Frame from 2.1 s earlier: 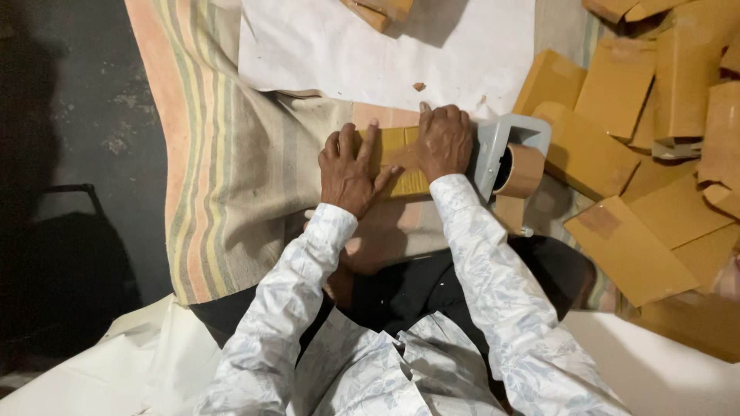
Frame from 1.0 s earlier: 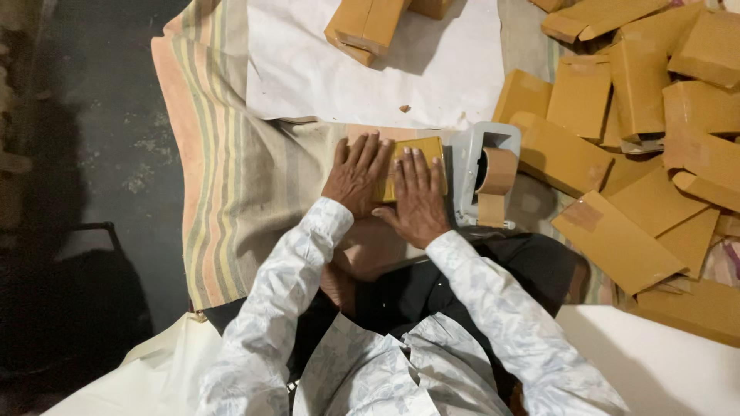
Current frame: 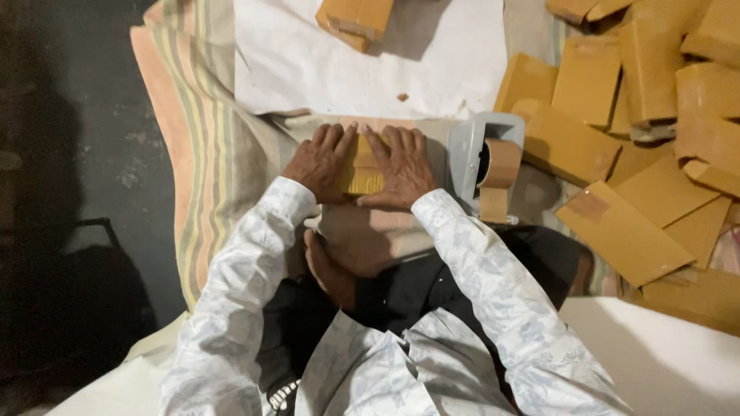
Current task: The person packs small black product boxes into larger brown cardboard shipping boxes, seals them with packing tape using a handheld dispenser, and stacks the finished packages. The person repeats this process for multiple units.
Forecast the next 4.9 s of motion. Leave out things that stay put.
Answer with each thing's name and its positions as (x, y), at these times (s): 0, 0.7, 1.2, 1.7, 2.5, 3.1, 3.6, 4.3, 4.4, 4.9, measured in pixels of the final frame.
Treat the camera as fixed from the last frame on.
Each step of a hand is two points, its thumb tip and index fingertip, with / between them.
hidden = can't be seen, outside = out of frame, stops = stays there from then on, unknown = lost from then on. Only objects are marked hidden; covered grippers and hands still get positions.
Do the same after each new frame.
flat yellow-brown taped package: (368, 164) (372, 175) (364, 158) (360, 151) (376, 141) (369, 146) (338, 150) (356, 140) (355, 162) (351, 156)
left hand: (353, 205)/(349, 128) (343, 159)/(351, 166) (317, 131)/(310, 128) (318, 128)/(316, 134) (356, 189)/(327, 128) (335, 190)/(334, 111) (326, 158)/(297, 155) (336, 160)/(316, 153) (341, 162)/(323, 150) (339, 153)/(323, 152)
right hand: (364, 208)/(373, 132) (406, 141)/(422, 149) (346, 129)/(358, 134) (373, 118)/(384, 119) (362, 199)/(369, 126) (391, 197)/(381, 116) (366, 149)/(385, 99) (367, 165)/(392, 130) (365, 137)/(378, 103) (357, 166)/(369, 127)

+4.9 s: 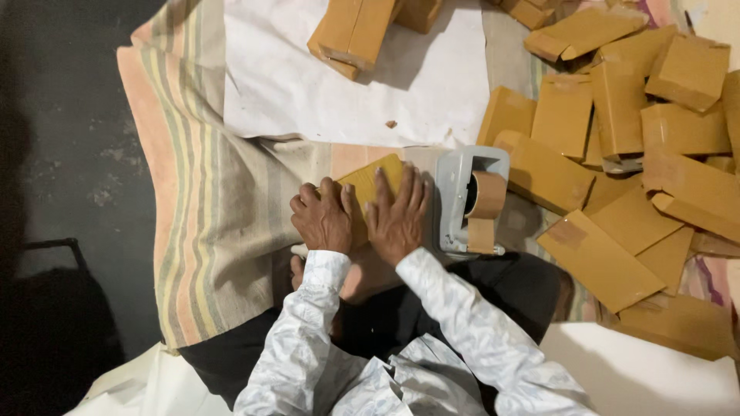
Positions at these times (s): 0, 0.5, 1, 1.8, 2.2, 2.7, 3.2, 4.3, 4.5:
flat yellow-brown taped package: (365, 199) (364, 216) (432, 274) (642, 25) outside hidden hidden hidden hidden
left hand: (348, 187)/(331, 185) (342, 189)/(301, 186) (334, 171)/(331, 144) (387, 196)/(369, 171) (387, 194)/(367, 168) (377, 201)/(373, 178) (372, 216)/(365, 185) (368, 219)/(362, 190) (367, 218)/(362, 190)
right hand: (365, 201)/(379, 165) (377, 182)/(386, 161) (465, 264)/(449, 241) (651, 48)/(633, 52) (589, 121)/(584, 123) (407, 280)/(407, 271) (384, 274)/(392, 280) (390, 237)/(391, 236) (388, 236)/(390, 237)

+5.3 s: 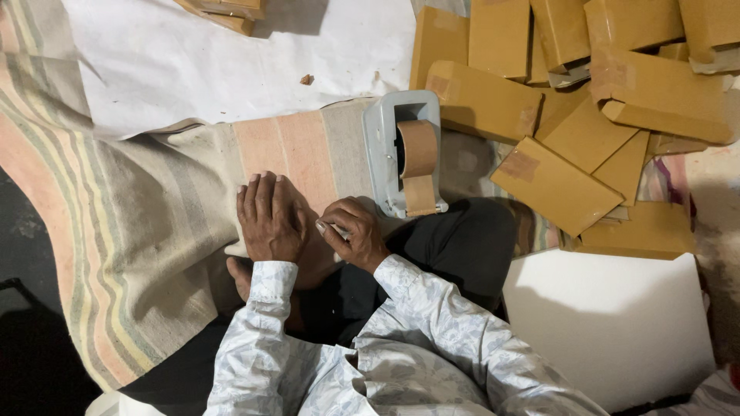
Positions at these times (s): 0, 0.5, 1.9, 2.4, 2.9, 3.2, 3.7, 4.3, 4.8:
right hand: (319, 224)/(324, 226) (320, 224)/(325, 224) (319, 222)/(323, 223) (320, 223)/(324, 222) (319, 223)/(323, 224) (320, 222)/(325, 222) (321, 221)/(325, 221) (323, 221)/(327, 221) (308, 185)/(313, 156)

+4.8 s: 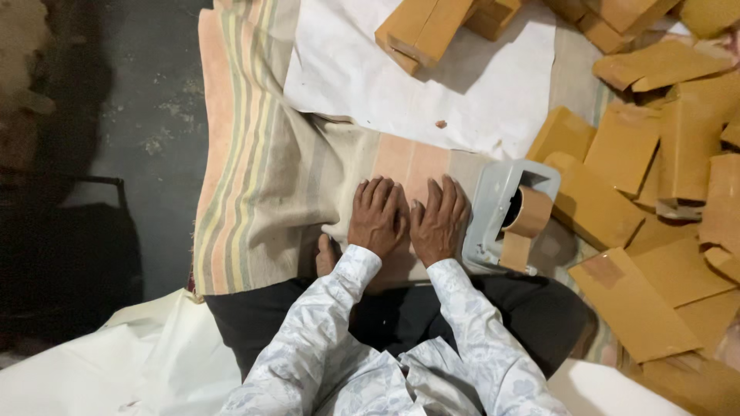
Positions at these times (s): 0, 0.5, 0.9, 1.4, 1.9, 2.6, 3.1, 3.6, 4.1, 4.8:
left hand: (402, 215)/(397, 185) (407, 206)/(401, 179) (411, 205)/(404, 181) (408, 204)/(403, 180) (410, 203)/(405, 182) (412, 204)/(407, 180) (412, 206)/(406, 183) (415, 206)/(411, 177) stops

